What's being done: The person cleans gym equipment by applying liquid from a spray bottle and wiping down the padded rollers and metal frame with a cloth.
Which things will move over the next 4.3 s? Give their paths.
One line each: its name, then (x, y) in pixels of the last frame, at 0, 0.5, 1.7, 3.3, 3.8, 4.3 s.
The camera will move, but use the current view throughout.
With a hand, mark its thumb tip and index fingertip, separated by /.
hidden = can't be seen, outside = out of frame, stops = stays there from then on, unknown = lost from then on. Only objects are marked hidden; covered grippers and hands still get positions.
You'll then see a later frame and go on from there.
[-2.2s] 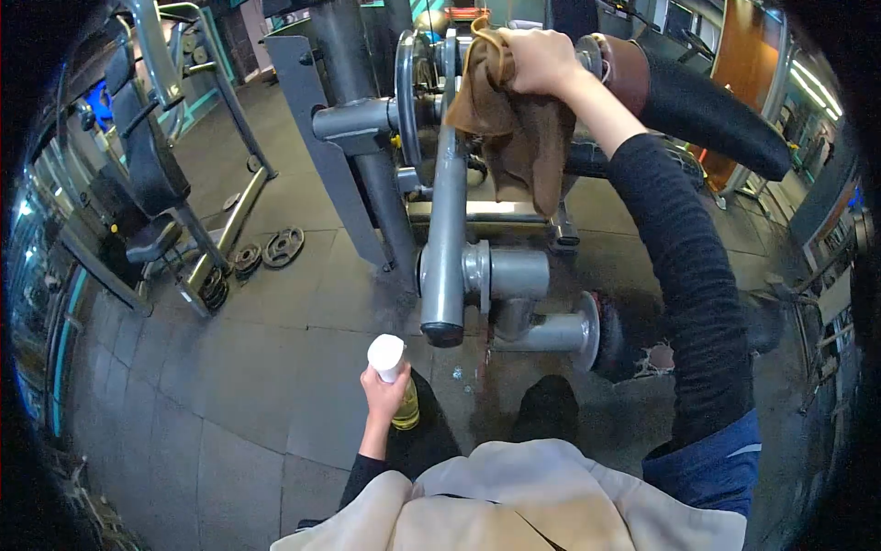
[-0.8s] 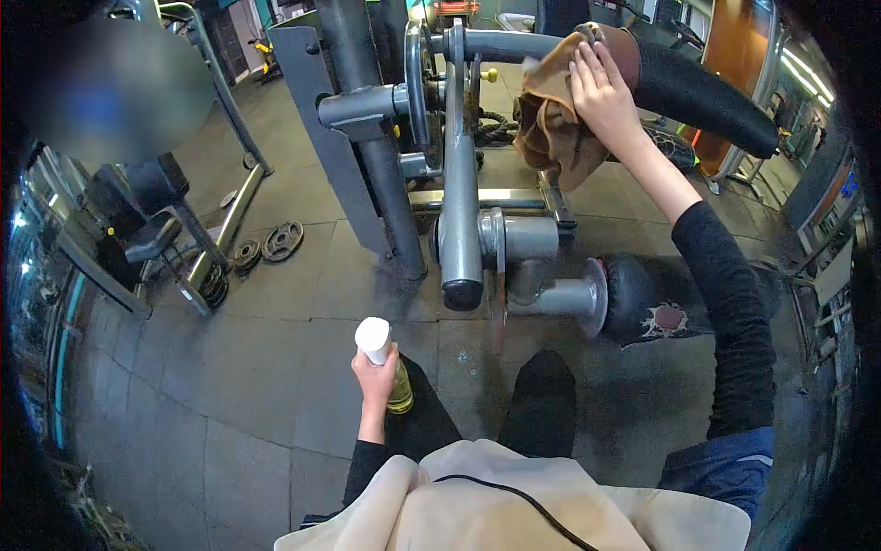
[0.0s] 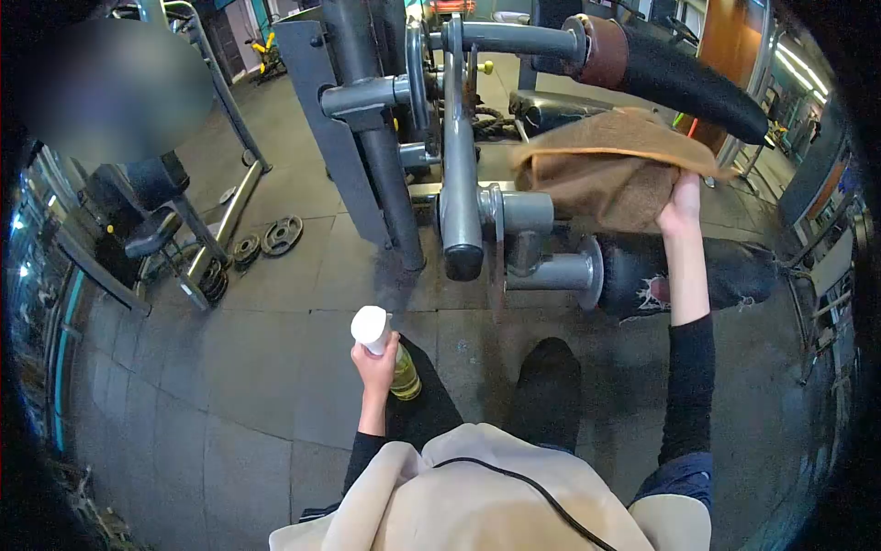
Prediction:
spray bottle with white top and yellow liquid: (384, 353) (393, 367) (182, 398) (111, 116) (186, 17) outside
left hand: (393, 334)/(381, 330) (408, 363)/(394, 334) (226, 347)/(216, 326) (126, 112)/(138, 88) (205, 13)/outside outside

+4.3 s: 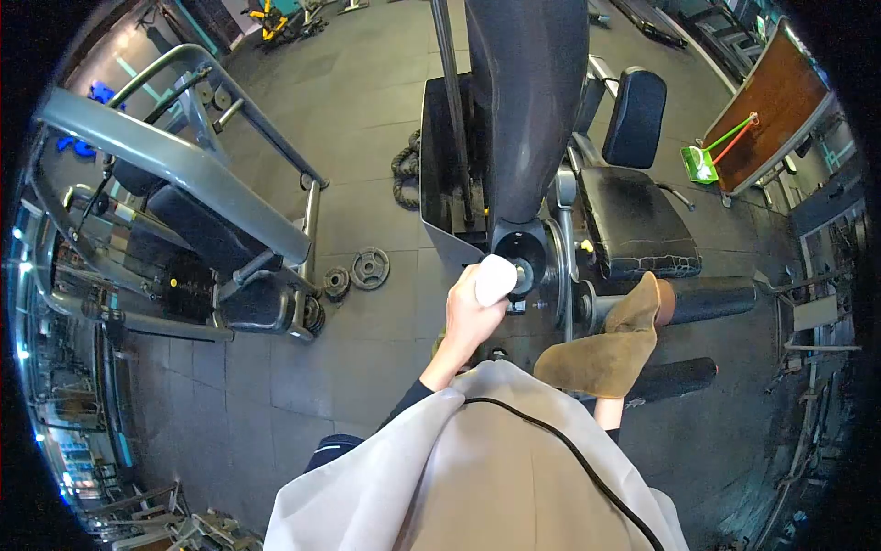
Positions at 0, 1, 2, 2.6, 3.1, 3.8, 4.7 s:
brown cleaning cloth: (606, 347) (603, 353) (617, 303) (618, 291) stops
spray bottle with white top and yellow liquid: (485, 295) (494, 275) (494, 301) (485, 306) (572, 319) (573, 322) (574, 295)
left hand: (499, 298)/(494, 271) (508, 288)/(502, 265) (506, 316)/(501, 280) (510, 306)/(493, 276) (599, 357)/(558, 259) (454, 330)/(444, 294) (463, 330)/(458, 303)
right hand: (616, 325)/(633, 308) (601, 329)/(616, 323) (644, 273)/(654, 271) (639, 286)/(655, 262) (537, 336)/(556, 270) (547, 322)/(560, 302) (550, 292)/(556, 269)

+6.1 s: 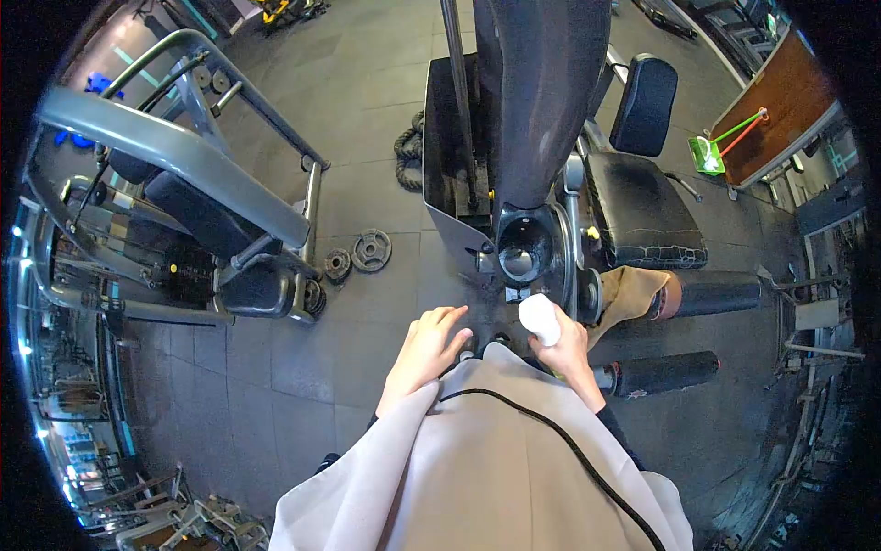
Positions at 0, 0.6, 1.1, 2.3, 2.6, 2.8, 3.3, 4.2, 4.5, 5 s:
brown cleaning cloth: (626, 295) (626, 295) (626, 295) (626, 296) (619, 297) (626, 292) (528, 220) (543, 240) (547, 277) (553, 214)
spray bottle with white top and yellow liquid: (545, 331) (537, 332) (563, 304) (430, 321) (369, 334) (363, 340) (403, 329) (409, 325) (430, 330) (417, 334)
left hand: (468, 336)/(463, 311) (475, 335)/(473, 311) (486, 336)/(486, 316) (468, 335)/(441, 304) (398, 340)/(377, 327) (392, 345)/(373, 331) (431, 339)/(414, 319) (432, 336)/(417, 316) (455, 341)/(440, 317) (443, 347)/(427, 325)
right hand: (534, 336)/(539, 304) (534, 342)/(541, 308) (546, 301)/(559, 268) (625, 300)/(659, 292) (624, 307)/(622, 317) (641, 293)/(642, 301) (525, 235)/(537, 211) (557, 198)/(554, 195) (566, 265)/(557, 262) (566, 211)/(573, 195)

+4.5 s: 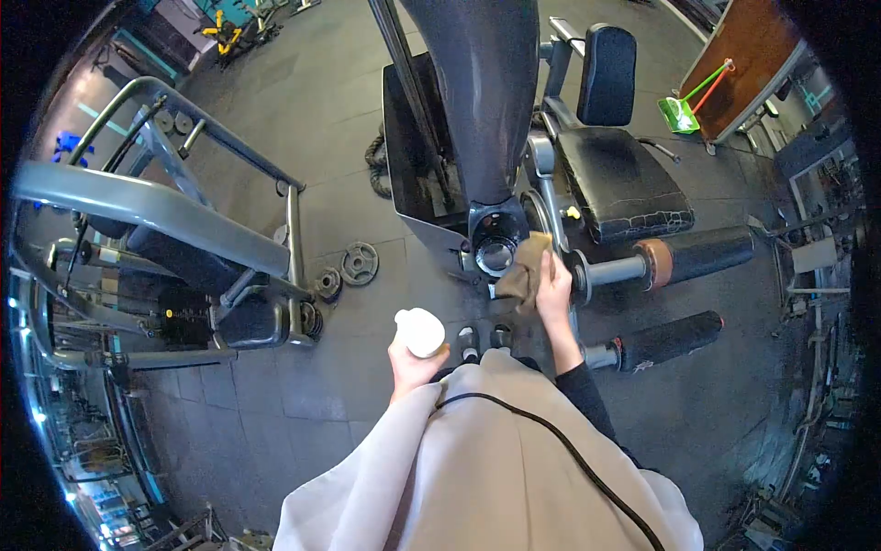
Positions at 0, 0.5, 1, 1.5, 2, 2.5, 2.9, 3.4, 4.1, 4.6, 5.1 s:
brown cleaning cloth: (524, 270) (520, 205) (532, 256) (503, 286) (507, 298) (493, 297) (488, 306) (525, 312) (551, 296) (549, 282) (525, 283)
spray bottle with white top and yellow liquid: (420, 339) (408, 345) (395, 350) (394, 349) (392, 347) (398, 361) (415, 357) (407, 360) (413, 341) (400, 344) (407, 349)
left hand: (447, 346)/(428, 324) (435, 354)/(416, 334) (422, 356)/(400, 340) (422, 356)/(400, 338) (419, 351)/(399, 336) (424, 367)/(403, 352) (440, 360)/(419, 343) (433, 365)/(410, 349) (439, 348)/(419, 328) (423, 350)/(405, 336) (429, 355)/(409, 337)
right hand: (545, 254)/(537, 250) (535, 200)/(541, 181) (540, 236)/(530, 231) (537, 238)/(519, 234) (537, 254)/(519, 249) (501, 221)/(479, 219) (504, 245)/(481, 244) (544, 281)/(529, 281) (567, 295)/(555, 269) (577, 275)/(578, 256) (527, 288)/(533, 265)

